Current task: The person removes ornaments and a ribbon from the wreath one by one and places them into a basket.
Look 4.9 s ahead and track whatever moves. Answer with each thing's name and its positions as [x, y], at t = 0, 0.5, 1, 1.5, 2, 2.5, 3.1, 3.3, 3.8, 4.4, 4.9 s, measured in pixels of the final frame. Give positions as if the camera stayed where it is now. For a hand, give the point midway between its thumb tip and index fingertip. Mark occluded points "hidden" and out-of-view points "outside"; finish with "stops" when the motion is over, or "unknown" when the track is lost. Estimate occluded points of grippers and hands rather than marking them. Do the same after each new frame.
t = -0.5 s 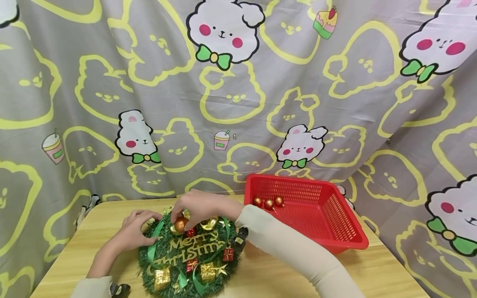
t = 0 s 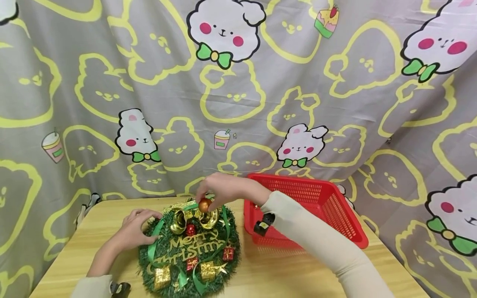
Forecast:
gold ball ornament: [205, 204] [233, 190] [258, 183] [272, 183] [279, 191] [279, 199] [279, 203] [279, 205] [279, 208] [278, 210] [283, 213]
right hand: [203, 210] [232, 194] [259, 185] [273, 186] [280, 193] [281, 199] [280, 205] [280, 207] [279, 210] [279, 212] [288, 213]

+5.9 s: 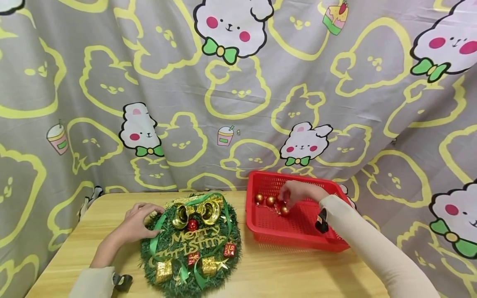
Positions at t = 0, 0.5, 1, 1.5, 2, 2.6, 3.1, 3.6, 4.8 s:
right hand: [286, 206] [272, 196] [238, 198] [201, 218] [192, 227] stops

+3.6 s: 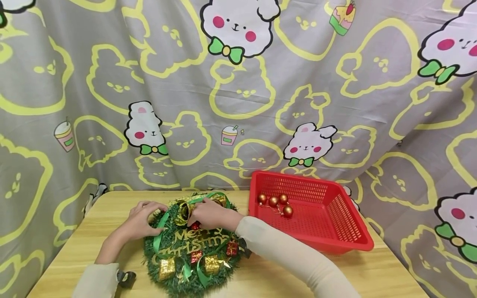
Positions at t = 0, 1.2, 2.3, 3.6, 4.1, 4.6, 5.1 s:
red ball ornament: [195, 226] [196, 225] [198, 223] [212, 212] [231, 199] [255, 186] [268, 189]
right hand: [192, 228] [194, 229] [195, 228] [211, 217] [230, 202] [255, 189] [270, 191]

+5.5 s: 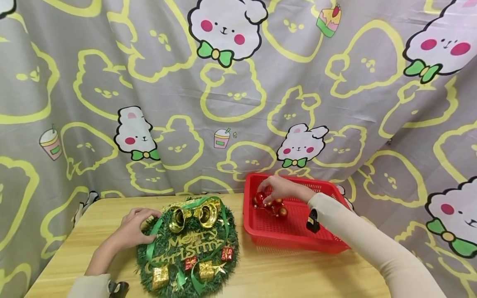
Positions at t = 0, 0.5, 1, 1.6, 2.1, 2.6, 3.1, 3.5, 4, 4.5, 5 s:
red ball ornament: [261, 199] [265, 204] [262, 208] [260, 211] stops
right hand: [261, 200] [264, 207] [262, 210] [260, 212] [259, 214] [258, 215] [258, 215] [259, 215] [258, 214] [258, 210] [255, 201]

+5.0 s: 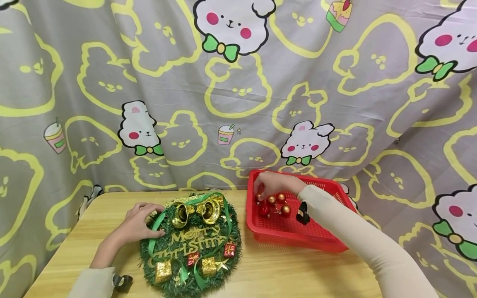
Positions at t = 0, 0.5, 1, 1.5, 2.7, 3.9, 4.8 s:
green ribbon: [201, 198] [201, 198] [201, 198] [201, 198] [202, 197] [212, 197] [203, 195]
right hand: [258, 199] [234, 184] [218, 184] [215, 190] [215, 195] [220, 196] [211, 192]

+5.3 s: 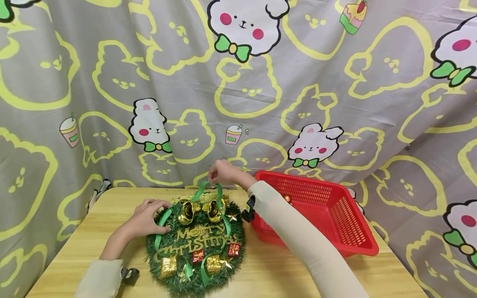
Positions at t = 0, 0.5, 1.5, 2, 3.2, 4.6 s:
green ribbon: [205, 184] [209, 177] [215, 170] [233, 171] [268, 175] [327, 193]
right hand: [210, 184] [212, 177] [219, 169] [238, 171] [276, 173] [337, 192]

